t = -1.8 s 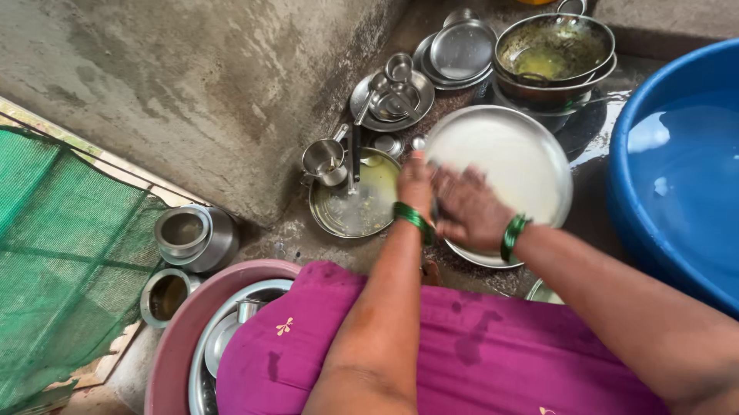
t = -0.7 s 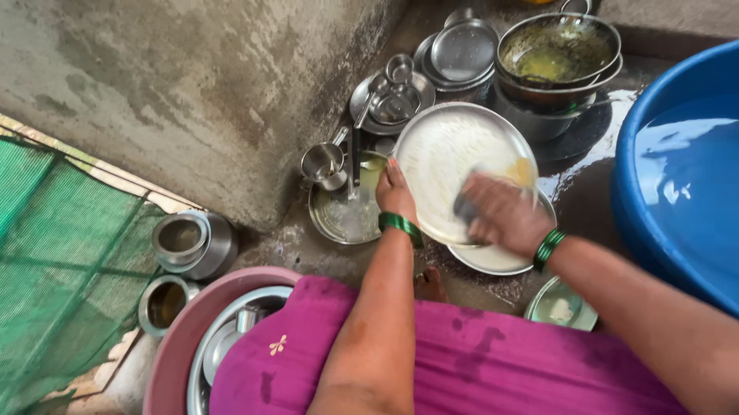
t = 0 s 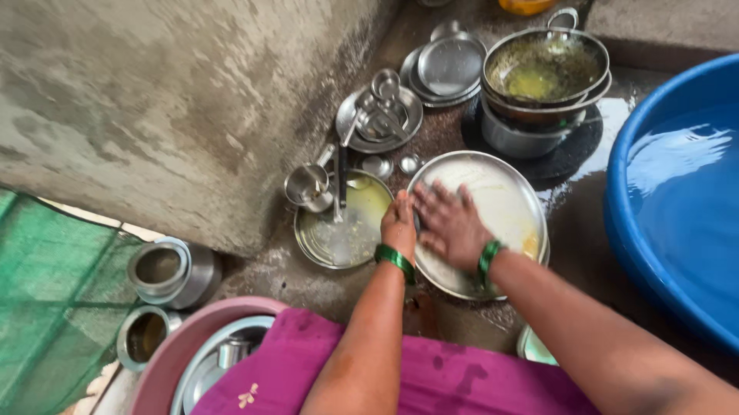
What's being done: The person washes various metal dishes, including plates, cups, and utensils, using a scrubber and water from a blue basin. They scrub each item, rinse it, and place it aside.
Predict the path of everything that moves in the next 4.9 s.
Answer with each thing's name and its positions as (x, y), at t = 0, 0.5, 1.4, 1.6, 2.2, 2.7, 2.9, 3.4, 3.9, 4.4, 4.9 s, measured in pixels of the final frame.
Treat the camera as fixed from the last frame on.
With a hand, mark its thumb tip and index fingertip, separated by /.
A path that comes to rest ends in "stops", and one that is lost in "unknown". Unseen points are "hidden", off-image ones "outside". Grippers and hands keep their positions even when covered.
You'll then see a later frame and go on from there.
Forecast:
round steel plate: (478, 224) (421, 192) (450, 203) (430, 188) (486, 221) (482, 217) (471, 238) (452, 219) (485, 231) (496, 253) (496, 253)
deep-rimmed steel plate: (344, 220) (344, 220) (344, 220) (344, 220) (344, 220) (344, 220) (344, 220) (344, 220) (344, 220) (339, 210) (356, 195)
dark scrubbing pad: (430, 210) (426, 225) (439, 158) (449, 206) hidden hidden hidden (538, 289) hidden hidden hidden
left hand: (402, 195)/(415, 196) (377, 182)/(382, 182) (385, 178)/(401, 176) (372, 175)/(392, 175) (483, 222)/(484, 214) (475, 227)/(477, 219) (476, 230)/(475, 221) (470, 243)/(487, 233) (477, 279)/(486, 273) (389, 239)/(379, 236) (401, 199)/(398, 195)
right hand: (424, 231)/(418, 192) (431, 236)/(432, 224) (430, 182)/(432, 148) (438, 210)/(442, 176) (486, 152)/(486, 161) (499, 146)/(490, 164) (477, 167)/(483, 179) (544, 302)/(528, 283) (563, 342)/(541, 332) (543, 341)/(534, 337) (526, 338)/(520, 335)

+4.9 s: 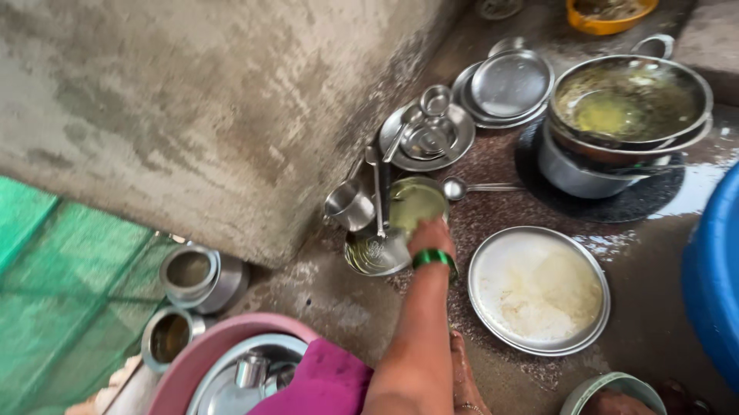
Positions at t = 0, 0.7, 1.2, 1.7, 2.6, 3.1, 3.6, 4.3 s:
deep-rimmed steel plate: (397, 225) (447, 227) (511, 295) (575, 320) (556, 346) (546, 383) (558, 288) (564, 314)
dark scrubbing pad: hidden hidden (530, 359) (502, 305) hidden hidden hidden (514, 297)
left hand: (443, 231)/(440, 227) (364, 195)/(389, 196) (382, 258)/(426, 259) (437, 237)/(477, 251) (533, 329)/(533, 301) (536, 323)/(532, 303) (452, 243)/(461, 259) (461, 250)/(464, 246)
right hand: (574, 400)/(566, 394) (574, 400)/(570, 395) (508, 333)/(490, 282) (481, 299)/(473, 251) (558, 230)/(565, 244) (534, 240)/(545, 247) (672, 246)/(639, 251) (475, 308)/(471, 261)

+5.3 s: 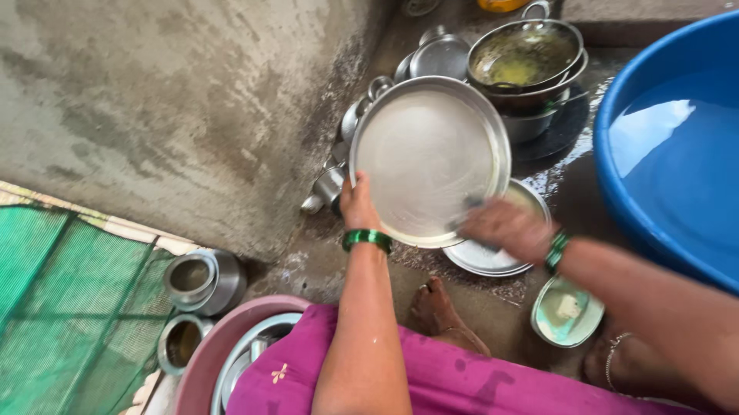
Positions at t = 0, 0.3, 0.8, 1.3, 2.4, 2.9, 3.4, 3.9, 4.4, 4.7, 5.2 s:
round steel plate: (508, 219) (508, 219) (508, 219) (491, 205) (525, 135) stops
deep-rimmed steel plate: (430, 161) (433, 174) (386, 183) (381, 227) (458, 195) (453, 187) (460, 200) (437, 161) (474, 182) (475, 179) (487, 164)
dark scrubbing pad: (476, 219) (521, 201) (570, 293) stops
left hand: (363, 176)/(361, 170) (371, 178)/(372, 171) (348, 180)/(342, 178) (342, 214)/(342, 217) (431, 238)/(418, 230) (490, 160)/(499, 162) (416, 223)/(405, 217) (412, 149)/(404, 144) (407, 178)/(405, 172) (409, 174)/(409, 171) (413, 157)/(404, 151)
right hand: (477, 232)/(455, 231) (535, 202)/(510, 195) (533, 227)/(546, 220) (526, 240)/(530, 242) (703, 149)/(674, 152) (582, 148)/(562, 149) (613, 161)/(587, 162) (629, 127)/(616, 132) (626, 130)/(590, 138) (700, 149)/(681, 148) (548, 129)/(545, 112)

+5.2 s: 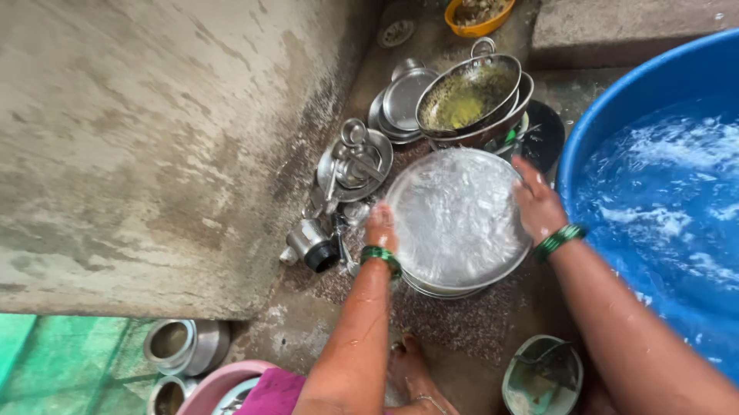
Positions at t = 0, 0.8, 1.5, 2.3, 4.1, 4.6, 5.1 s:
deep-rimmed steel plate: (457, 218) (438, 237) (430, 243) (478, 235) outside outside hidden
left hand: (388, 208)/(382, 200) (435, 220)/(416, 197) (477, 207)/(451, 168) (453, 216)/(450, 197) outside outside (235, 402)/(243, 369)
right hand: (519, 177)/(516, 158) (485, 189)/(476, 178) (481, 191)/(472, 180) (643, 197)/(624, 188) unknown

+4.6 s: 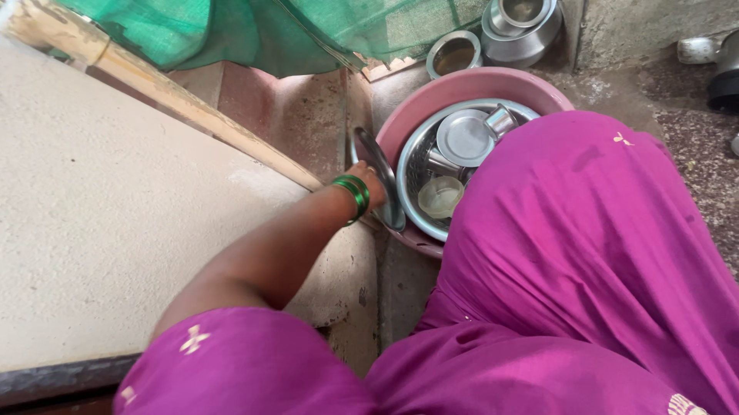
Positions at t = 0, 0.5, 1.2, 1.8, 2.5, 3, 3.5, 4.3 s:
left hand: (371, 202)/(376, 203) (503, 103)/(528, 91) (708, 288)/(700, 286) outside outside outside outside outside

